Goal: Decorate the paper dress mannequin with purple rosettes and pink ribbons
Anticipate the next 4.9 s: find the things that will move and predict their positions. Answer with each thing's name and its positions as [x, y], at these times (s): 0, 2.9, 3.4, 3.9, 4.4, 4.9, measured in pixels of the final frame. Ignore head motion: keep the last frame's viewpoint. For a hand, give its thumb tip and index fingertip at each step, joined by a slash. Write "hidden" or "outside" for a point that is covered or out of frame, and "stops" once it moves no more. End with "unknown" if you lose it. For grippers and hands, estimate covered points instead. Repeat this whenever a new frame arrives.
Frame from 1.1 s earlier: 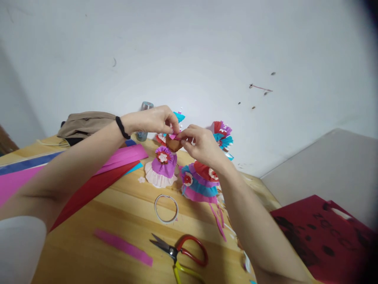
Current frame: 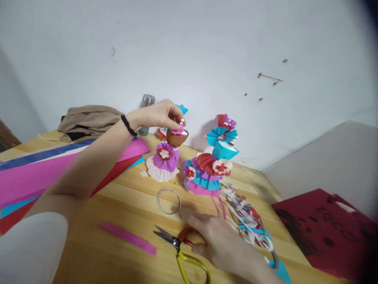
purple paper dress mannequin with brown bodice: [168, 155] [165, 155] [156, 186] [154, 189] stops
scissors with red and yellow handles: [179, 245] [249, 161] [246, 205] [240, 197] [234, 190] [230, 190]
left hand: [181, 131]/[182, 129] [181, 128]/[182, 126] [174, 155]/[175, 155] [170, 157]/[177, 159] stops
right hand: [196, 244]/[175, 220] [279, 173]/[255, 157] [266, 209]/[252, 194] unknown

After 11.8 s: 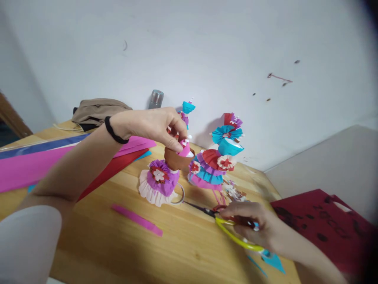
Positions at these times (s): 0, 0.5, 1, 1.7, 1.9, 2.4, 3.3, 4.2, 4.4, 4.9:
scissors with red and yellow handles: [216, 215] [195, 220] stops
left hand: [182, 151]/[181, 151] [179, 153]/[186, 148] [184, 158]/[183, 153] [179, 165]/[189, 152] [179, 163]/[184, 156] [177, 153]/[184, 150] [183, 144]/[181, 154] [178, 146]/[181, 148] [178, 145]/[180, 146] [179, 146]/[179, 145]
right hand: [227, 224]/[222, 219] [206, 230]/[201, 234] [203, 151]/[201, 150] [189, 146]/[190, 156] [187, 146]/[187, 155] [191, 153]/[189, 156] [184, 147]/[191, 157] [178, 149]/[192, 156] stops

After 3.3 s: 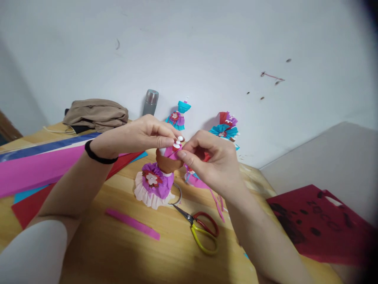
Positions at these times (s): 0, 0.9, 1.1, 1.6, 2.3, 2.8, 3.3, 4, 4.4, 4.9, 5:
left hand: [178, 145]/[176, 156] [173, 147]/[176, 150] [173, 146]/[175, 147] [174, 148]/[174, 147] [170, 158]/[169, 158] [171, 155]/[166, 155] [170, 154]/[163, 151] [168, 133]/[178, 120] [172, 139]/[173, 144] [173, 145]/[173, 145] [174, 146]/[174, 144]
right hand: [179, 149]/[187, 159] [173, 151]/[187, 157] [172, 151]/[188, 156] [174, 150]/[186, 156] [178, 163]/[172, 164] [183, 157]/[184, 163] [180, 145]/[181, 148] [182, 134]/[182, 135] [178, 134]/[181, 141] [174, 149]/[181, 149] [173, 148]/[181, 150]

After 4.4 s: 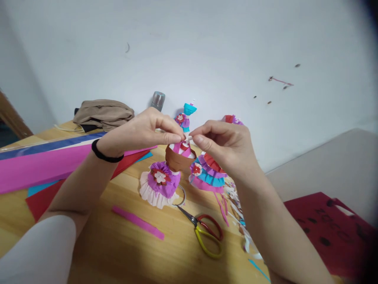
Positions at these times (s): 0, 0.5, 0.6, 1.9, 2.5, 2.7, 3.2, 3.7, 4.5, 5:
purple paper dress mannequin with brown bodice: [168, 175] [167, 175] [167, 175] [167, 175] [167, 175] [166, 175] [177, 140] [184, 130] [177, 127] [172, 131]
left hand: [181, 140]/[181, 145] [182, 146]/[181, 146] [183, 146]/[182, 145] [178, 156]/[173, 152] [174, 151]/[172, 151] [174, 140]/[170, 142] [154, 93]/[151, 100] [154, 95]/[153, 96] [154, 98]/[155, 98] [152, 95]/[153, 95]
right hand: [188, 135]/[190, 142] [183, 149]/[189, 150] [182, 149]/[189, 151] [181, 149]/[188, 153] [186, 139]/[187, 139] [178, 136]/[186, 141] [199, 96]/[204, 101] [203, 103]/[200, 107] [197, 95]/[196, 99] [187, 101]/[187, 104]

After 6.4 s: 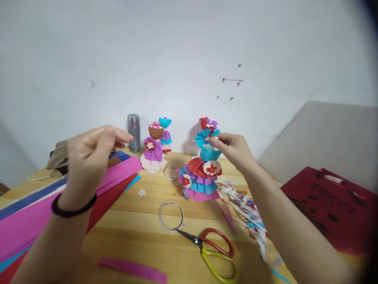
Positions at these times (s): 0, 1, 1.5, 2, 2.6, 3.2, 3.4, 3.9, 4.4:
right hand: [210, 139]/[210, 144] [164, 134]/[159, 128] [162, 135]/[156, 127] [161, 135]/[156, 128] [159, 132]/[154, 130] [159, 135]/[152, 131] [159, 135]/[153, 132] [158, 132]/[153, 132] [157, 131]/[154, 130]

